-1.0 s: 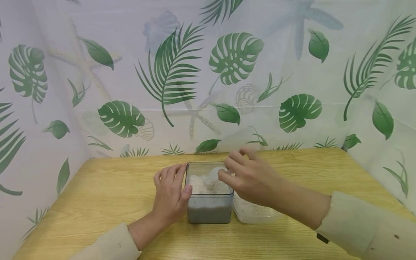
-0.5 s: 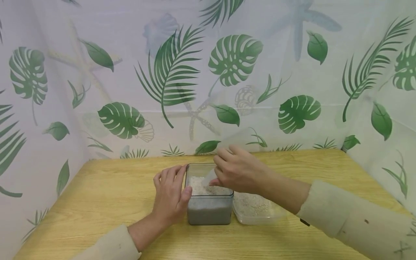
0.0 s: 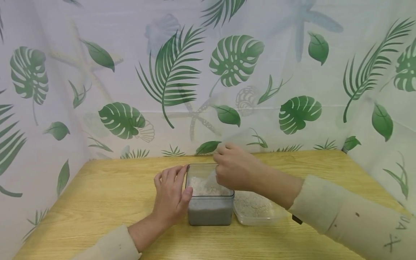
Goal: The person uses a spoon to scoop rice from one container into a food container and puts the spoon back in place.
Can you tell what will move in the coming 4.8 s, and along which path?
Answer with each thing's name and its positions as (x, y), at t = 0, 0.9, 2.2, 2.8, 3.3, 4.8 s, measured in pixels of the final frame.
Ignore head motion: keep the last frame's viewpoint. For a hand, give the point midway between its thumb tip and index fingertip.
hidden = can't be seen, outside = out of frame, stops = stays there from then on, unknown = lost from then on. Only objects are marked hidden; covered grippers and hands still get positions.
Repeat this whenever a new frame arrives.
translucent plastic rice scoop: (213, 181) (216, 181) (215, 181) (216, 178) (230, 173) (290, 187)
right hand: (230, 171) (236, 171) (240, 174) (244, 170) (258, 169) (312, 180)

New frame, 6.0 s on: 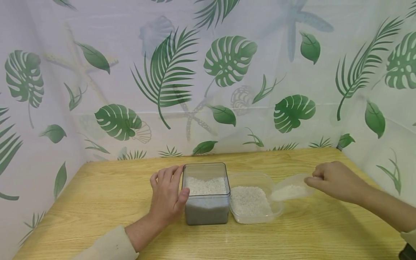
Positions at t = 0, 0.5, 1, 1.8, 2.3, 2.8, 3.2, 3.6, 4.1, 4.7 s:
translucent plastic rice scoop: (292, 188) (292, 188) (291, 187) (252, 165) (225, 170) (214, 179) (208, 184) (206, 183) (206, 182) (208, 179)
right hand: (314, 177) (314, 177) (312, 176) (279, 161) (254, 162) (236, 169) (229, 176) (228, 176) (230, 175) (235, 173)

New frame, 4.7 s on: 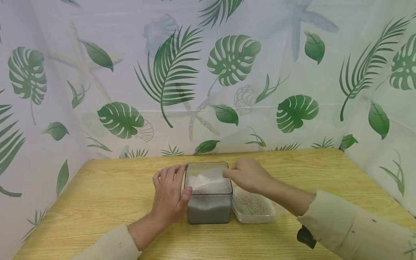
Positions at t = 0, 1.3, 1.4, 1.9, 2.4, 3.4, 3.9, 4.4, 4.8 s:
translucent plastic rice scoop: (211, 178) (252, 164) (256, 166) (268, 180) (270, 186) (273, 179) (246, 161) (221, 173) (213, 179)
right hand: (238, 172) (278, 162) (282, 163) (291, 175) (294, 180) (297, 168) (274, 154) (247, 162) (238, 167)

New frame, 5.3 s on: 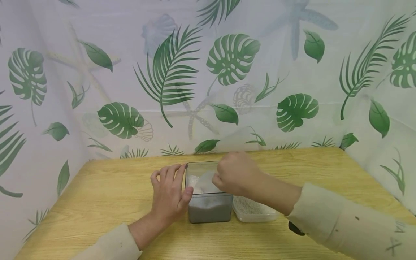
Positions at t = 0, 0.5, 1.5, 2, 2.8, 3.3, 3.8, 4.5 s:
translucent plastic rice scoop: (206, 182) (205, 183) (209, 178) (217, 172) (255, 164) (276, 172) (285, 177) (289, 185)
right hand: (230, 172) (226, 175) (237, 173) (245, 167) (280, 162) (299, 171) (309, 174) (312, 178)

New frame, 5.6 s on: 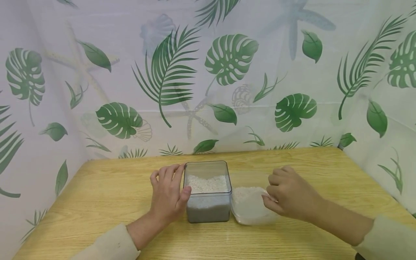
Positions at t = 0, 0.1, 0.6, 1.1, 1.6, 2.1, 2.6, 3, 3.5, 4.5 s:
translucent plastic rice scoop: (254, 204) (252, 206) (250, 165) (215, 167) (207, 174) (206, 178) (204, 180) (204, 181) (203, 181) (207, 180)
right hand: (274, 192) (274, 193) (277, 160) (240, 158) (228, 163) (226, 169) (227, 170) (226, 171) (226, 172) (232, 173)

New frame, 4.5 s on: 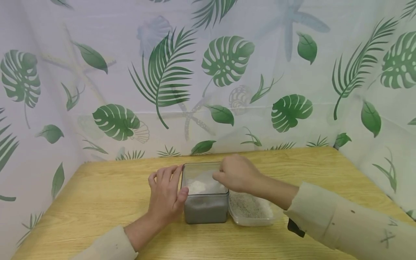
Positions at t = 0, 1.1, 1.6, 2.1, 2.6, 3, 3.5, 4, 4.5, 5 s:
translucent plastic rice scoop: (204, 181) (219, 170) (230, 164) (251, 161) (267, 179) (273, 196) (273, 199) (274, 196) (256, 175) (229, 168)
right hand: (229, 173) (247, 164) (257, 160) (277, 159) (290, 174) (294, 184) (289, 185) (286, 180) (274, 160) (255, 156)

